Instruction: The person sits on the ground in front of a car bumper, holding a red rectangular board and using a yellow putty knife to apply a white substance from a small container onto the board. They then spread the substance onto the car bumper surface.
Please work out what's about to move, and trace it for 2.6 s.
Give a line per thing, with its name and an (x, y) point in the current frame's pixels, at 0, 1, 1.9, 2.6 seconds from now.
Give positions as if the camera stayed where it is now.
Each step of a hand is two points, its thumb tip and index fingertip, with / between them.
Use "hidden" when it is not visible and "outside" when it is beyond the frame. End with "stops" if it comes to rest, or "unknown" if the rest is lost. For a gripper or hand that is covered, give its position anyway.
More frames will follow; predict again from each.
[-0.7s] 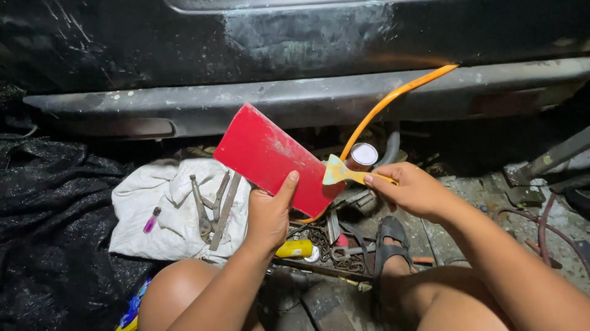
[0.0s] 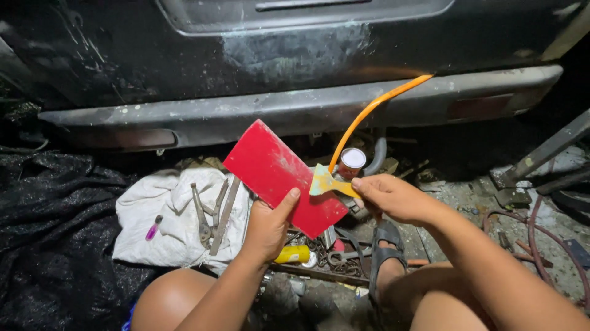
red rectangular board: (286, 178) (273, 176) (270, 173) (295, 177)
yellow putty knife: (335, 185) (324, 179) (333, 172) (360, 166)
left hand: (297, 188)/(295, 182) (285, 185)/(283, 177) (280, 178)/(278, 174) (304, 180)/(299, 178)
right hand: (353, 182)/(361, 207) (336, 173)/(354, 200) (343, 186)/(353, 200) (376, 166)/(386, 196)

